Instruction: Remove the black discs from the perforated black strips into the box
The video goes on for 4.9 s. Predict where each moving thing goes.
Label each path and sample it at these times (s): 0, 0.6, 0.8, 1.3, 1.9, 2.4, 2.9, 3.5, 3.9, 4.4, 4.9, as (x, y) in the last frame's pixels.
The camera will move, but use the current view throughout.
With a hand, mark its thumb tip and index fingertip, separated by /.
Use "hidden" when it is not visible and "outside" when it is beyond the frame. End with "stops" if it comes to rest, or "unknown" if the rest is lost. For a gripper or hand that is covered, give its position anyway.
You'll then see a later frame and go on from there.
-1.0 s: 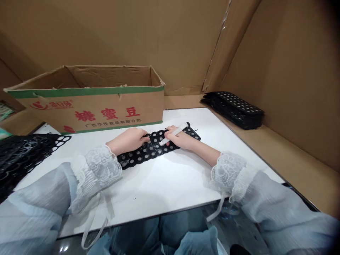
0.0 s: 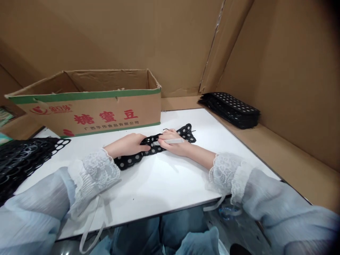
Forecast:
black perforated strip: (154, 145) (155, 140) (155, 138) (155, 139) (155, 139) (155, 141) (155, 141) (155, 140) (155, 140) (153, 141) (156, 141)
white pen-shaped tool: (169, 142) (165, 149) (164, 147) (172, 138) (173, 137) (173, 138) (174, 136) (173, 139) (170, 146) (171, 139) (177, 133)
left hand: (152, 148)/(147, 149) (153, 145)/(149, 149) (153, 145)/(150, 150) (149, 138)/(146, 139) (149, 137)/(147, 139) (151, 147)/(147, 148) (152, 150)/(153, 149) (151, 149)/(147, 151) (152, 152)/(150, 153) (150, 146)/(145, 149) (151, 136)/(146, 145)
right hand: (159, 140)/(163, 146) (155, 142)/(156, 142) (155, 140)/(156, 140) (163, 138)/(166, 146) (165, 140)/(168, 148) (165, 139)/(168, 148) (166, 136)/(167, 148) (162, 137)/(164, 148) (157, 144)/(158, 148) (161, 140)/(166, 150) (168, 129)/(169, 140)

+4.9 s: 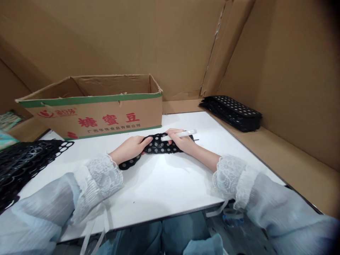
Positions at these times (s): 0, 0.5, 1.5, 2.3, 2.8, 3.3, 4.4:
white pen-shaped tool: (178, 135) (179, 135) (175, 142) (171, 145) (179, 134) (176, 138) (173, 138)
left hand: (153, 138)/(148, 148) (152, 140)/(151, 140) (153, 140)/(150, 145) (157, 144)/(152, 146) (152, 136)/(149, 142) (156, 141)/(149, 144) (153, 139)/(149, 141)
right hand: (170, 131)/(171, 142) (170, 129)/(169, 140) (164, 135)/(166, 142) (160, 137)/(162, 140) (168, 132)/(173, 142) (166, 134)/(170, 144) (163, 139)/(168, 149)

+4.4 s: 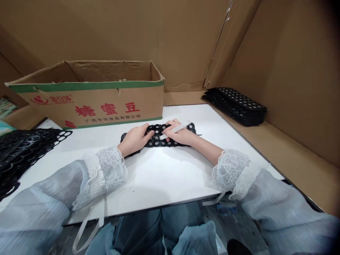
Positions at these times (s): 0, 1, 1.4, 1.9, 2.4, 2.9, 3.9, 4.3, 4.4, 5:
black perforated strip: (159, 137) (160, 136) (159, 137) (157, 134) (158, 134) (157, 135) (157, 133) stops
left hand: (154, 130)/(149, 133) (158, 140)/(154, 135) (157, 139)/(153, 141) (156, 137)/(155, 138) (158, 137)/(155, 140) (156, 135)/(156, 136) (155, 131)/(152, 134) (155, 136)/(155, 131) (154, 138)/(155, 133) (152, 137)/(151, 142)

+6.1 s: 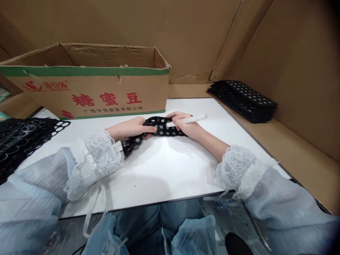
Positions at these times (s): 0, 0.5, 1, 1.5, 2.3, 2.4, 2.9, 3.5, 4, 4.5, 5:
black perforated strip: (158, 126) (156, 126) (158, 128) (156, 129) (156, 130) stops
white pen-shaped tool: (186, 120) (183, 122) (183, 121) (181, 120) (182, 119) (182, 119) (179, 124) (179, 122) (180, 125) (185, 125) (184, 125)
left hand: (156, 131)/(148, 138) (152, 124)/(154, 116) (160, 125)/(155, 125) (159, 121)/(155, 126) (157, 121)/(152, 126) (157, 122)/(151, 127) (158, 124)/(149, 129) (158, 123)/(152, 128) (158, 122)/(151, 127) (166, 136)/(160, 131) (162, 133)/(160, 133)
right hand: (173, 119)/(179, 131) (171, 117)/(169, 126) (171, 115)/(171, 127) (170, 114)/(173, 127) (170, 116)/(175, 127) (171, 119)/(176, 129) (165, 122)/(171, 133) (165, 121)/(171, 132) (166, 127)/(170, 138) (171, 123)/(176, 133) (171, 126)/(176, 135)

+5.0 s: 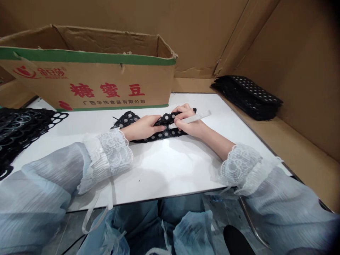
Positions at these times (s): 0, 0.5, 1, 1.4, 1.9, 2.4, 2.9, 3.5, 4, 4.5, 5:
black perforated strip: (160, 126) (160, 125) (161, 126) (160, 123) (159, 120) (159, 124) (159, 119) stops
white pen-shaped tool: (189, 120) (188, 116) (189, 116) (186, 118) (176, 122) (185, 114) (176, 121) (180, 112) (181, 115) (179, 118) (183, 115)
left hand: (166, 127)/(163, 127) (165, 125)/(165, 126) (165, 126)/(167, 125) (165, 122)/(164, 125) (161, 121)/(159, 125) (162, 124)/(164, 125) (160, 120)/(158, 125) (160, 119)/(160, 120) (161, 128)/(155, 130) stops
right hand: (175, 121)/(180, 130) (173, 117)/(180, 129) (174, 113)/(179, 128) (173, 113)/(176, 126) (166, 115)/(169, 125) (173, 110)/(176, 125) (166, 113)/(166, 123) (168, 109)/(172, 119) (168, 115)/(174, 126) (165, 116)/(168, 124) (168, 111)/(171, 122)

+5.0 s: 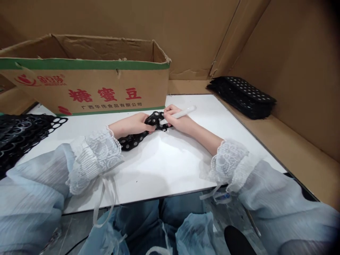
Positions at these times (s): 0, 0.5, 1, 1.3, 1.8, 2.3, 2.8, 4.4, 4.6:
white pen-shaped tool: (178, 115) (181, 113) (178, 115) (180, 113) (180, 112) (171, 121) (180, 112) (171, 116) (178, 112)
left hand: (157, 128)/(153, 130) (151, 120)/(149, 107) (153, 118)/(154, 117) (152, 116)/(155, 117) (151, 116)/(154, 118) (154, 121)/(155, 120) (150, 115)/(154, 116) (152, 114)/(154, 119) (152, 117)/(153, 122)
right hand: (163, 113)/(166, 123) (168, 106)/(167, 117) (165, 107)/(170, 118) (167, 108)/(165, 118) (168, 109)/(164, 116) (160, 113)/(162, 120) (166, 108)/(171, 118) (160, 107)/(163, 117) (165, 115)/(172, 123)

